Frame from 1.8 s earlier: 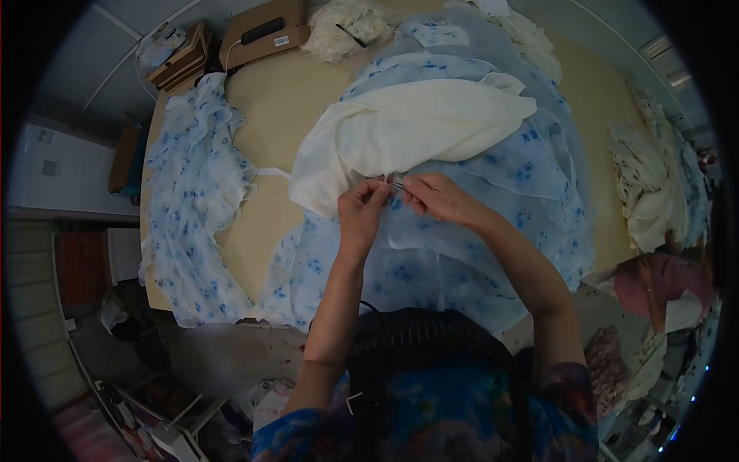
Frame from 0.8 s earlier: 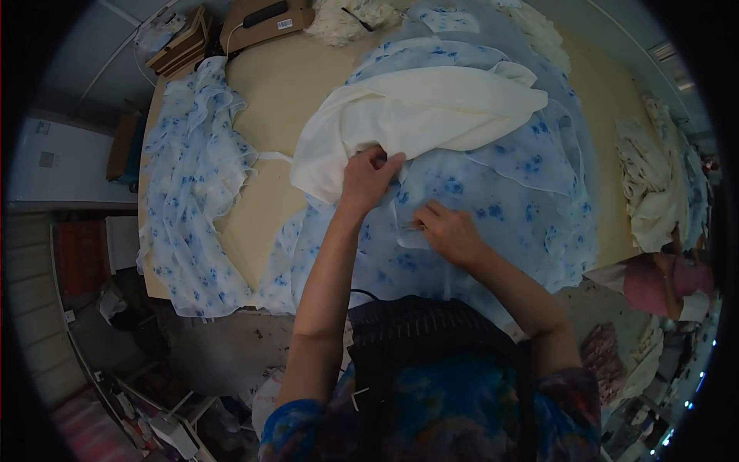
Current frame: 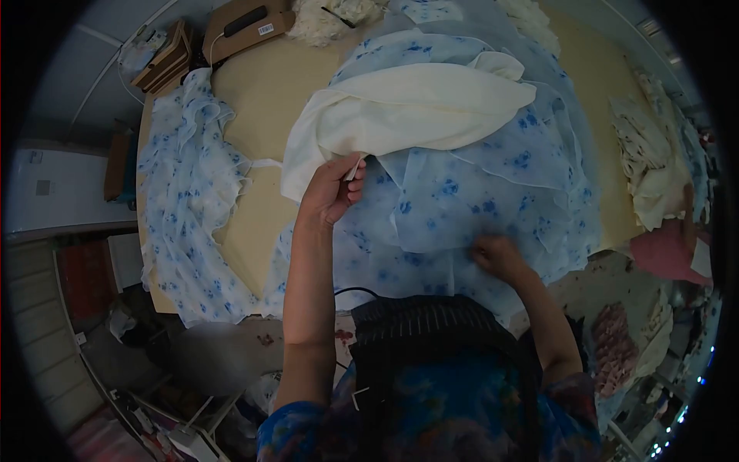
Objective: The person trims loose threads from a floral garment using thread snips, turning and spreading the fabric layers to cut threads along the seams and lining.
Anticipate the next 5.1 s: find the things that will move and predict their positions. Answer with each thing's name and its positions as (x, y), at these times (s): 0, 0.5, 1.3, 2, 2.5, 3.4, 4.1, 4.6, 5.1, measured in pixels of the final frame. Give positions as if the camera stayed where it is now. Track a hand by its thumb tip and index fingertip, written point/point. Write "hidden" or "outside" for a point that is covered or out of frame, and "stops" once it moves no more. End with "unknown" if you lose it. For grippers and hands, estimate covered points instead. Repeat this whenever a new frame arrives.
metal thread snips: (410, 233) (409, 238) (511, 96) (463, 135) hidden hidden hidden hidden hidden
blue floral ruffled dress: (425, 173) (420, 172) (426, 176) (411, 196) (390, 220) (381, 295) (383, 413) (476, 419) (422, 410)
left hand: (356, 152)/(361, 166) (338, 129)/(346, 140) (318, 128)/(320, 127) (363, 169)/(353, 152) (346, 113)/(343, 108) (388, 305)/(397, 300) (417, 445)/(417, 422) outside unknown
right hand: (475, 250)/(479, 248) (413, 239)/(413, 233) (489, 107)/(494, 92) (457, 155)/(464, 135) (440, 310)/(432, 302) (426, 303)/(421, 291) (480, 454)/(481, 450) unknown

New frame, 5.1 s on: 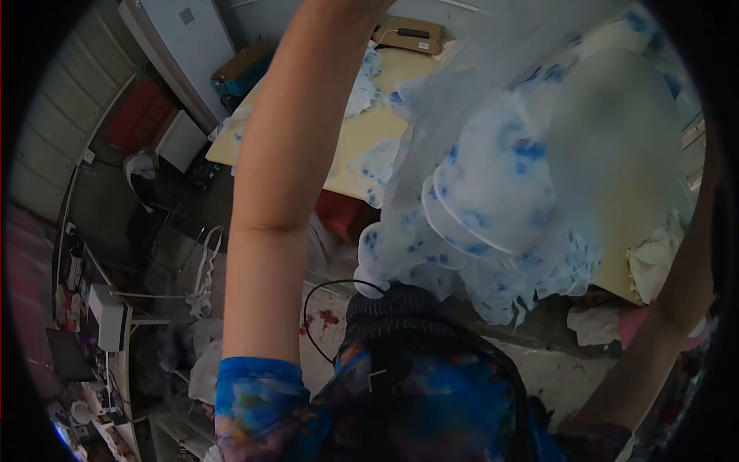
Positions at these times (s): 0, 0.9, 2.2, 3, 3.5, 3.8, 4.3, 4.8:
metal thread snips: hidden hidden (380, 128) hidden hidden (553, 132) (549, 147) (537, 168)
blue floral ruffled dress: (497, 212) (420, 196) (318, 94) (332, 87) stops
blue floral ruffled dress: (527, 154) (527, 154) (527, 154) (501, 153) (531, 152) (526, 155) (520, 151) (523, 157)

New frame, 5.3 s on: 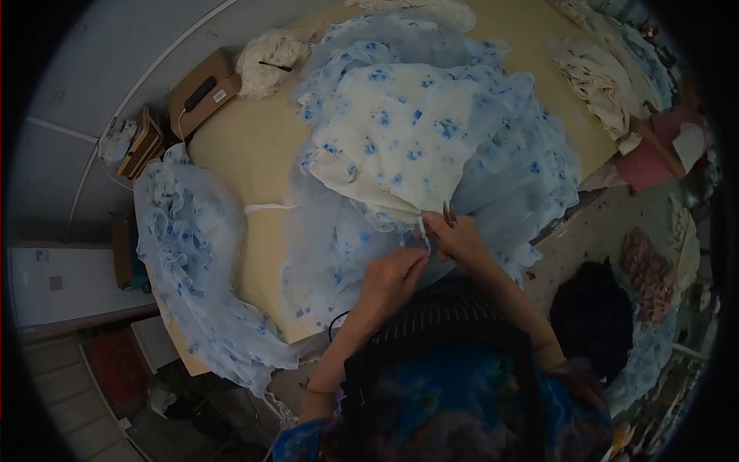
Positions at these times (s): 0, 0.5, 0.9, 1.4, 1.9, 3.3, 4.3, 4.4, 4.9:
metal thread snips: (449, 215) (455, 210) (511, 123) outside (435, 133) hidden (504, 152) (518, 138) (600, 30)
blue floral ruffled dress: (421, 150) (420, 144) (429, 133) (411, 68) (412, 83) (444, 96) (464, 103) (465, 99) (481, 102)
left hand: (424, 263)/(423, 254) (362, 171)/(356, 173) (373, 177)/(366, 179) (414, 159)/(423, 173) (413, 202)/(427, 211) (393, 150)/(392, 156) (458, 148)/(460, 157) (448, 137)/(451, 147) outside
right hand: (429, 219)/(426, 228) (435, 216)/(428, 225) (488, 115)/(490, 126) outside (419, 135)/(406, 147) (467, 150)/(470, 154) (490, 147)/(476, 159) (501, 132)/(484, 144) (582, 18)/(566, 17)

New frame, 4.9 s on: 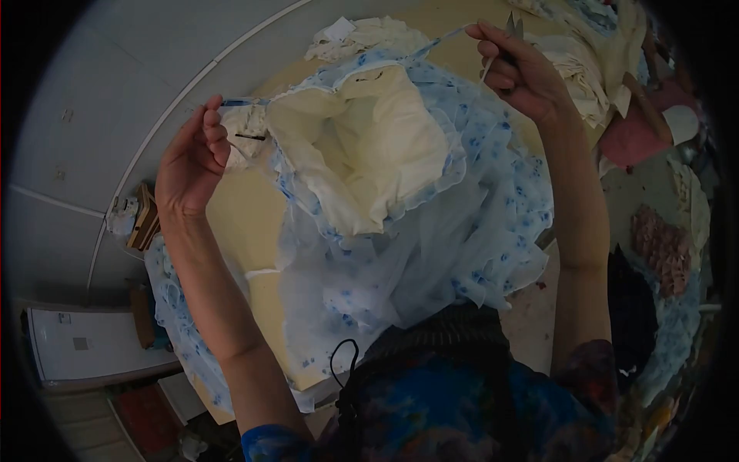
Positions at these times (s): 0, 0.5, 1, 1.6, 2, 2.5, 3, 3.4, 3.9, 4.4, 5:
metal thread snips: (514, 31) (524, 28) (531, 103) (466, 289) (451, 302) (454, 282) (445, 240) (455, 231) (463, 233) (444, 249) (416, 270)
blue floral ruffled dress: (398, 167) (397, 162) (359, 176) (388, 178) (387, 182) (383, 176) (362, 178) (366, 175) (370, 173) (367, 175) (360, 177)
left hand: (194, 111)/(209, 106) (180, 128)/(198, 116) (217, 204)/(237, 185) (347, 297)/(356, 301) (397, 292)/(407, 299) (401, 269)/(415, 275) (351, 285)/(364, 291) (342, 283)/(346, 285) (387, 257)/(394, 261) (381, 264)/(389, 267) (384, 263)/(392, 264)
right hand: (490, 26)/(472, 34) (501, 29)/(486, 42) (501, 124)/(487, 133) (444, 302)/(439, 302) (428, 311)/(423, 311) (432, 284)/(430, 284) (419, 248)/(419, 253) (432, 238)/(430, 245) (439, 242)/(436, 249) (425, 241)/(430, 233) (393, 256)/(391, 244)

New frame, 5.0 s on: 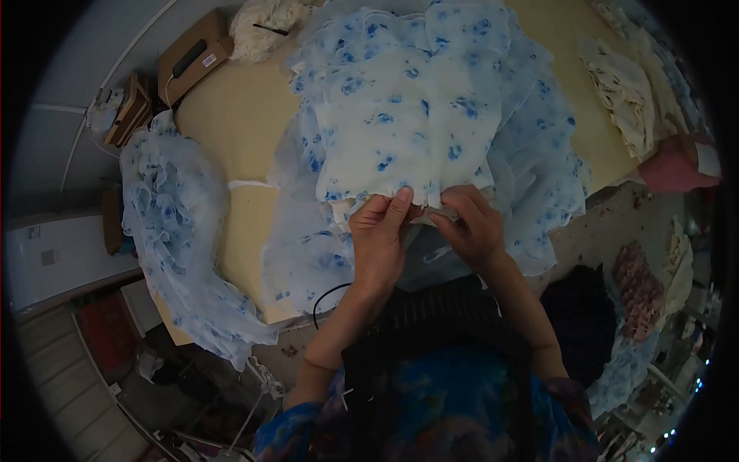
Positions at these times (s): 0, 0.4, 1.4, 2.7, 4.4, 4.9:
metal thread snips: (462, 243) (439, 253) (443, 241) hidden hidden hidden
blue floral ruffled dress: (421, 104) (427, 99) (460, 114) (437, 141) hidden hidden
left hand: (417, 216)/(423, 219) (415, 222)/(421, 223) (413, 203)/(418, 203) (282, 192)/(286, 174) unknown
right hand: (436, 215)/(443, 202) (431, 225)/(428, 199) (437, 220)/(439, 204) (555, 199)/(556, 179) unknown

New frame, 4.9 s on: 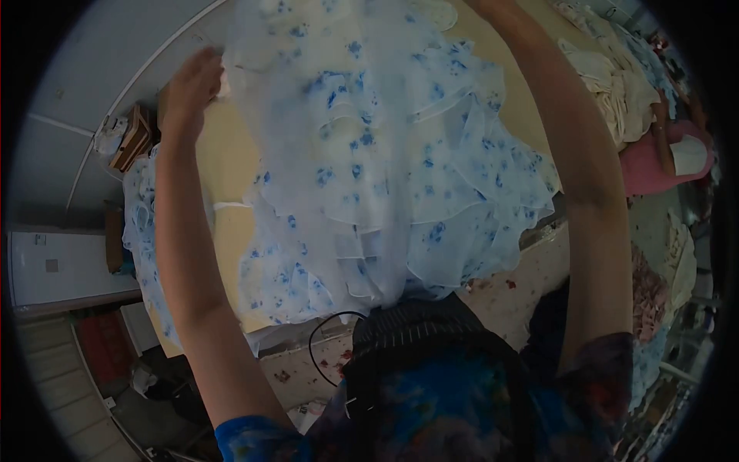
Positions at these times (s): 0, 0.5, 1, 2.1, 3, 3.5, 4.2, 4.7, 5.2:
metal thread snips: hidden (400, 221) (640, 121) (556, 220) (529, 197) (551, 219) (527, 238) (535, 224) (623, 170)
blue floral ruffled dress: hidden (385, 139) (411, 144) (478, 163) (461, 152) (476, 153) (482, 157) (478, 157) (404, 156)

